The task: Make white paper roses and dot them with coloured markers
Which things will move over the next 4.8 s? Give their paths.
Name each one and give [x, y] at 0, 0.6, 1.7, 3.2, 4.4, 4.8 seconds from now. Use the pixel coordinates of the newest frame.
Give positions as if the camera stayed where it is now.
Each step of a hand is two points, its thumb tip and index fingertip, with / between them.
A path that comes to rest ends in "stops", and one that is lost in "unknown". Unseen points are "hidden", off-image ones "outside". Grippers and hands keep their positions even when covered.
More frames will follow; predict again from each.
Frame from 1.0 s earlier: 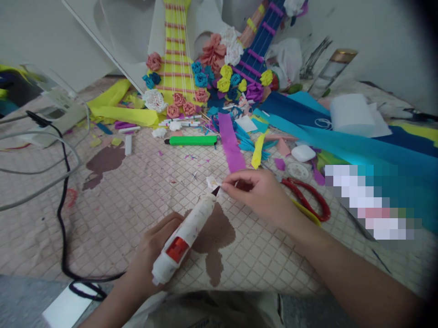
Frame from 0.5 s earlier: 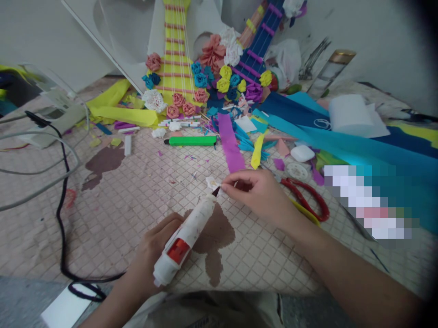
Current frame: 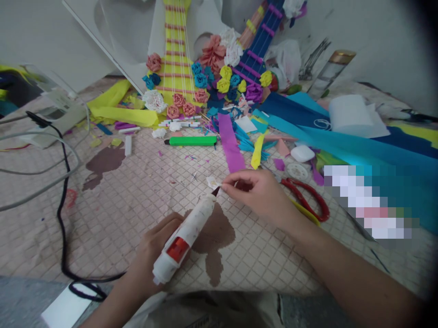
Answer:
white hot glue gun: [185, 237] [185, 237] [189, 234] [106, 171] stops
left hand: [189, 242]/[185, 247] [188, 243]/[186, 246] [189, 240]/[192, 238] [128, 185]/[129, 180] [230, 199]/[222, 191] [225, 199]/[221, 191]

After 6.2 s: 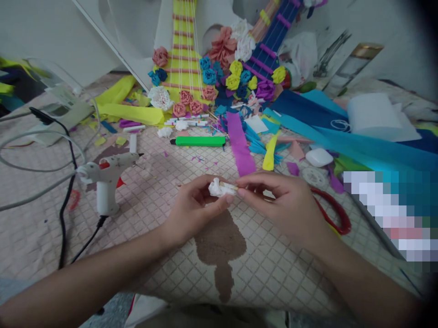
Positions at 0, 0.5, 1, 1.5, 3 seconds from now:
left hand: [234, 198]/[230, 190] [229, 191]/[226, 187] [229, 192]/[224, 185] [227, 189]/[223, 186] [226, 190]/[224, 186]

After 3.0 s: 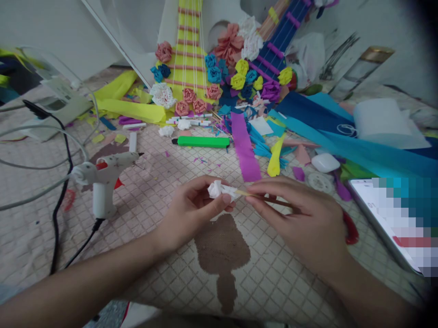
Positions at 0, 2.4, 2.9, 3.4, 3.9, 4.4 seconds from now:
white paper rose: [220, 190] [206, 165] [204, 163] [201, 159] stops
thin wooden skewer: [246, 194] [261, 207] stops
left hand: [233, 196]/[230, 192] [199, 152]/[210, 162] [193, 150]/[206, 159] [202, 163]/[198, 163] stops

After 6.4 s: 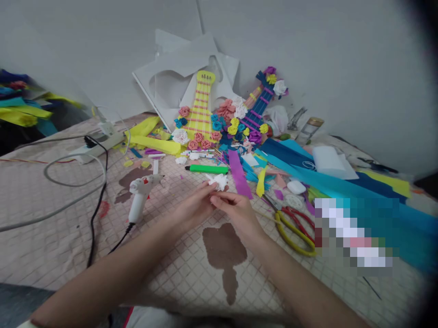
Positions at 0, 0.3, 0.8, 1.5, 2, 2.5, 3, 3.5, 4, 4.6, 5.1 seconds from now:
white paper rose: [219, 182] [218, 179] [213, 177] [213, 180] [217, 185] [234, 189] [233, 201] [231, 198] [230, 195] [231, 197] [233, 200]
left hand: [217, 184]/[219, 185] [216, 182]/[217, 182] [212, 178]/[212, 178] [216, 184]/[213, 183] [219, 193]/[218, 185] [238, 194]/[238, 184] [238, 205]/[237, 195] [235, 202]/[233, 197] [232, 198]/[231, 194] [232, 200]/[231, 194] [235, 205]/[237, 197]
right hand: [212, 198]/[210, 196] [229, 189]/[227, 193] [299, 148]/[292, 148] [246, 175]/[247, 173] [214, 212]/[204, 208] [243, 189]/[238, 190] [237, 199]/[234, 198] [236, 206]/[239, 206] [273, 175]/[273, 189] [280, 170]/[284, 189] [239, 206]/[237, 195]

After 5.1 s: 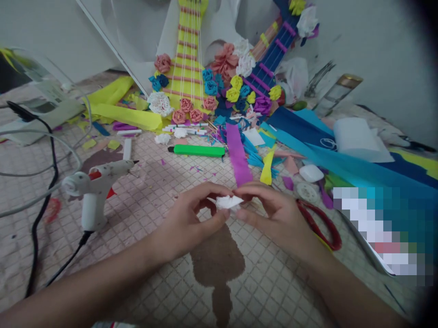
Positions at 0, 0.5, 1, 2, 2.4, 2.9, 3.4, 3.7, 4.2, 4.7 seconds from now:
white paper rose: [229, 202] [232, 202] [230, 202] [234, 211] [235, 216] [237, 220] [237, 221] [235, 216] [233, 212] [228, 203]
left hand: [231, 211]/[235, 198] [231, 208]/[232, 195] [228, 207]/[231, 196] [234, 216]/[236, 210] [238, 219]/[240, 211] [239, 216]/[233, 216] [234, 211]/[236, 212] [238, 214]/[235, 214] [231, 204]/[233, 207] [230, 202]/[228, 202]
right hand: [237, 212]/[235, 194] [241, 205]/[237, 193] [242, 204]/[237, 194] [241, 219]/[242, 214] [237, 223]/[243, 225] [236, 213]/[239, 220] [234, 216]/[237, 224] [233, 217]/[237, 225] [240, 203]/[234, 208] [248, 200]/[248, 203]

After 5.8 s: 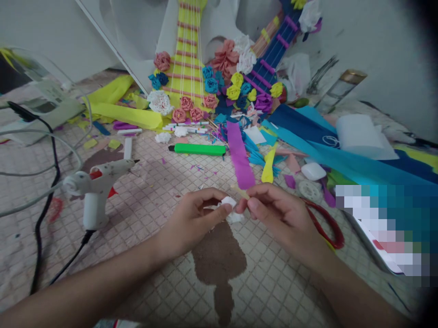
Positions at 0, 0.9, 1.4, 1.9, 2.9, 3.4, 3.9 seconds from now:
white paper rose: [231, 209] [232, 214] [233, 217] [232, 212] [230, 215] [234, 217] [232, 211]
thin wooden skewer: [245, 194] [235, 212] [237, 215] [233, 211] [233, 214] [231, 210] [230, 204]
left hand: [235, 207]/[234, 210] [234, 218]/[237, 214] [235, 220]/[240, 218] [235, 218]/[237, 215] [233, 220]/[237, 219] [231, 217]/[236, 216] [235, 217]/[236, 210]
right hand: [249, 202]/[245, 203] [241, 207]/[240, 218] [239, 207]/[245, 225] [240, 207]/[239, 212] [236, 212]/[236, 218] [238, 210]/[235, 216] [239, 206]/[238, 206]

